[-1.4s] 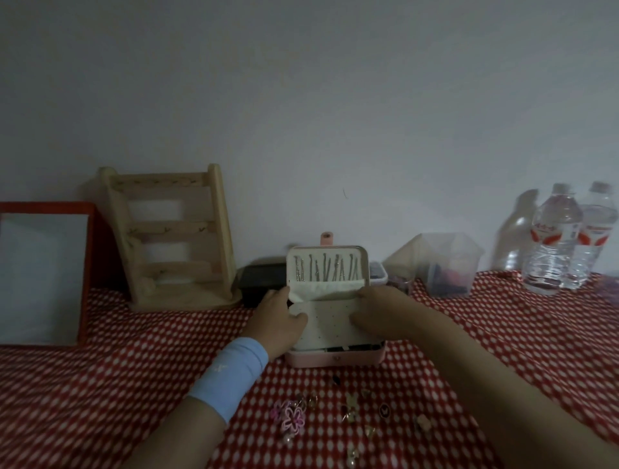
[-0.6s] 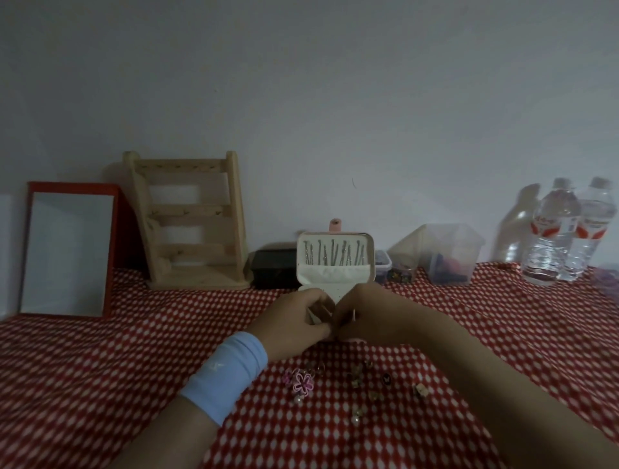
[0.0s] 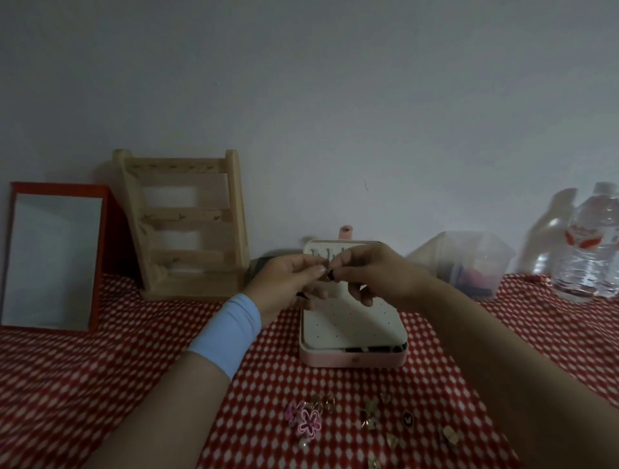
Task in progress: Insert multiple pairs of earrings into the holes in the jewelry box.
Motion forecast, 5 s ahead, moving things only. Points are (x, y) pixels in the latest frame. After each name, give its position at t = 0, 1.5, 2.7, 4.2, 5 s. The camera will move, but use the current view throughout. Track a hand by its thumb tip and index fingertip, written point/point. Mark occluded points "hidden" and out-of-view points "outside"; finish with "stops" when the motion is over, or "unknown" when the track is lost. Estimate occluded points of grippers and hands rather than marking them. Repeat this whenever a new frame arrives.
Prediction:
black heart-shaped stud earring: (330, 275) (319, 303) (318, 309) stops
black and gold oval stud earring: (407, 419) (407, 419) (407, 419) (324, 286) (324, 303)
left hand: (323, 267)/(329, 264) (310, 305)/(314, 299) (384, 360)/(382, 354) (319, 288)/(327, 284) (319, 297)/(322, 290)
right hand: (335, 275)/(331, 275) (322, 303)/(309, 301) (401, 403)/(385, 395) (330, 291)/(331, 290) (334, 301)/(326, 301)

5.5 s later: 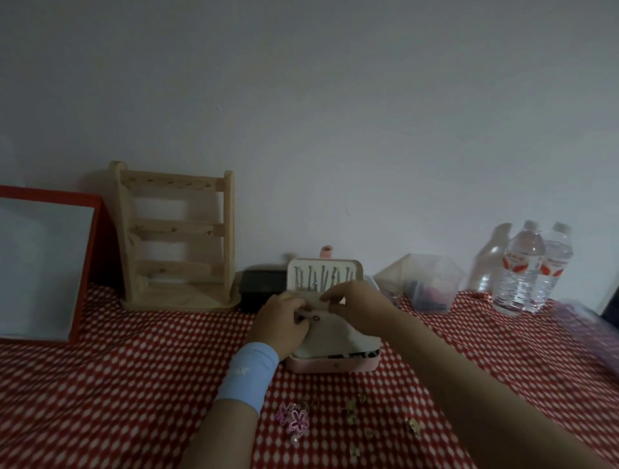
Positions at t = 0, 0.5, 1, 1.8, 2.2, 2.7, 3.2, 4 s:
black heart-shaped stud earring: (414, 425) (414, 425) (392, 383) (360, 321) (329, 306) (306, 305) (297, 310) (297, 328)
left hand: (310, 313)/(312, 305) (395, 367)/(390, 371) (408, 401)/(407, 396) (355, 332)/(358, 325) (323, 308)/(327, 303) (301, 308)/(310, 308) (300, 308)/(307, 311) (293, 323)/(293, 317)
right hand: (329, 306)/(320, 297) (408, 410)/(397, 402) (421, 408)/(413, 399) (365, 320)/(359, 323) (333, 314)/(329, 305) (310, 312)/(306, 304) (303, 316)/(298, 308) (302, 325)/(294, 326)

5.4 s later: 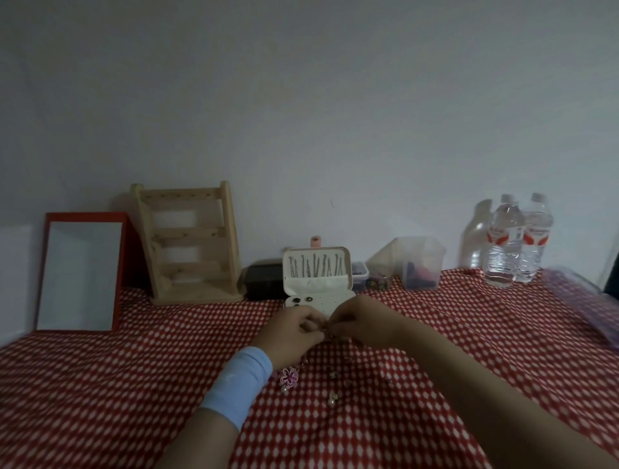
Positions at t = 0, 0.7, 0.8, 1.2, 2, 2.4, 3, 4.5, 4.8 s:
black and gold oval stud earring: (326, 330) (312, 285) (307, 279) (301, 272) (305, 301) (304, 300) hidden (310, 305) (310, 305)
left hand: (321, 331)/(328, 323) (305, 284)/(312, 287) (303, 280)/(310, 281) (298, 276)/(303, 273) (297, 299)/(301, 295) (295, 297)/(299, 291) (315, 301)/(319, 299) (283, 343)/(288, 340) (281, 377)/(272, 378)
right hand: (329, 328)/(328, 333) (314, 277)/(311, 286) (311, 276)/(309, 283) (305, 275)/(303, 279) (313, 300)/(307, 297) (308, 298)/(303, 296) (327, 313)/(320, 313) (305, 352)/(298, 349) (287, 378)/(278, 369)

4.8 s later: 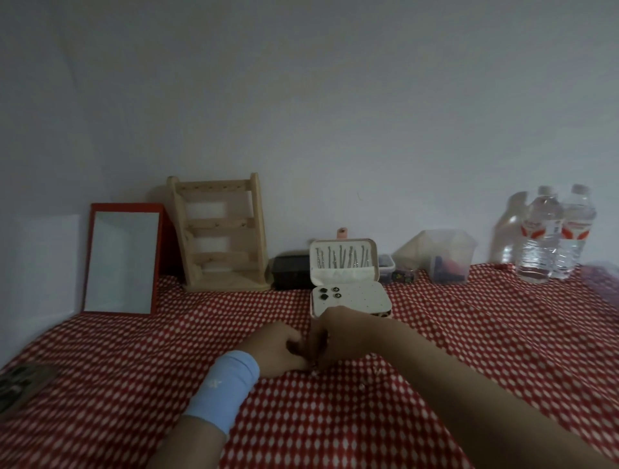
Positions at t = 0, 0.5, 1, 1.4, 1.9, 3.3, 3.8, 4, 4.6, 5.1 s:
pink flower earring: (318, 353) (319, 338) (320, 323) (338, 287) (351, 261) (339, 261) (357, 285) (356, 284) (356, 286) (351, 285)
left hand: (312, 362)/(303, 363) (321, 357)/(309, 361) (323, 326)/(329, 323) (333, 280)/(340, 286) (346, 257)/(351, 258) (341, 254)/(345, 256) (339, 276)/(343, 273) (338, 280)/(343, 277) stops
right hand: (318, 363)/(308, 355) (320, 361)/(311, 350) (323, 313)/(323, 314) (340, 283)/(338, 288) (354, 265)/(351, 262) (344, 257)/(340, 251) (351, 279)/(345, 278) (349, 281)/(342, 280) stops

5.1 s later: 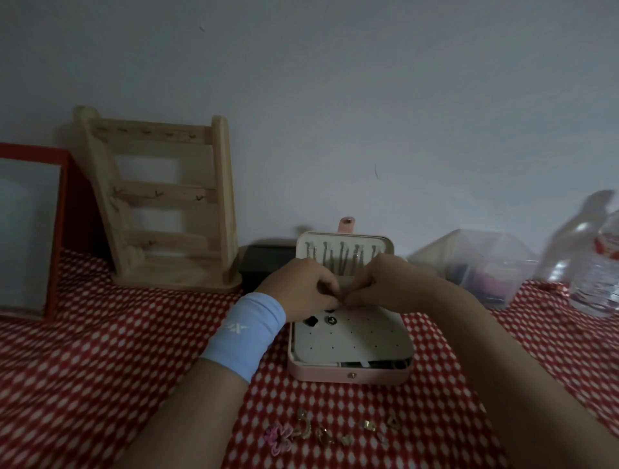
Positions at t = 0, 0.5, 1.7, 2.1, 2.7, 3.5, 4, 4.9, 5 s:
pink flower earring: (279, 439) (279, 439) (293, 367) (336, 331) (363, 291) (358, 285) (384, 325) (355, 289) (350, 287)
left hand: (339, 299)/(343, 295) (341, 295)/(343, 293) (288, 357)/(301, 351) (334, 321)/(337, 323) (357, 290)/(362, 283) (353, 279)/(360, 285) (337, 294)/(346, 291) (350, 284)/(352, 277) (342, 272)/(348, 275)
right hand: (344, 301)/(341, 299) (343, 292)/(343, 294) (300, 366)/(302, 373) (351, 342)/(336, 325) (368, 284)/(368, 280) (358, 289)/(356, 283) (362, 294)/(356, 287) (356, 276)/(351, 288) (355, 274)/(351, 283)

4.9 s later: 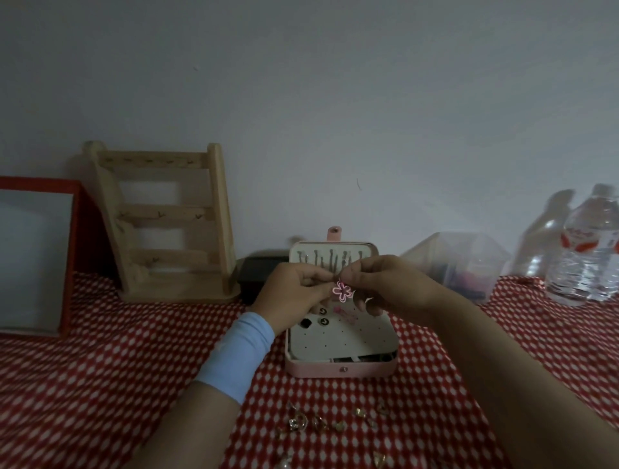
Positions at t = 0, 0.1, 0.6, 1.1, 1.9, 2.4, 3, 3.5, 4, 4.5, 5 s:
pink flower earring: (342, 291) (338, 289) (336, 289) (353, 303) (352, 321) (353, 322) (355, 322) (354, 320) (352, 321) (350, 319) (350, 315)
left hand: (337, 286)/(339, 280) (330, 276)/(336, 279) (331, 282)/(333, 282) (329, 290)/(339, 290) (307, 294)/(332, 308) (318, 299)/(334, 303) (321, 307)/(342, 311) (317, 310)/(344, 311) (311, 307)/(331, 302) (300, 298)/(328, 302) (316, 303)/(339, 305)
right hand: (342, 279)/(339, 290) (341, 277)/(339, 285) (335, 274)/(333, 282) (349, 291)/(345, 291) (340, 313)/(333, 307) (338, 317)/(334, 310) (341, 317)/(338, 314) (343, 312)/(336, 315) (345, 310)/(337, 312) (342, 311)/(336, 310) (344, 315)/(343, 299)

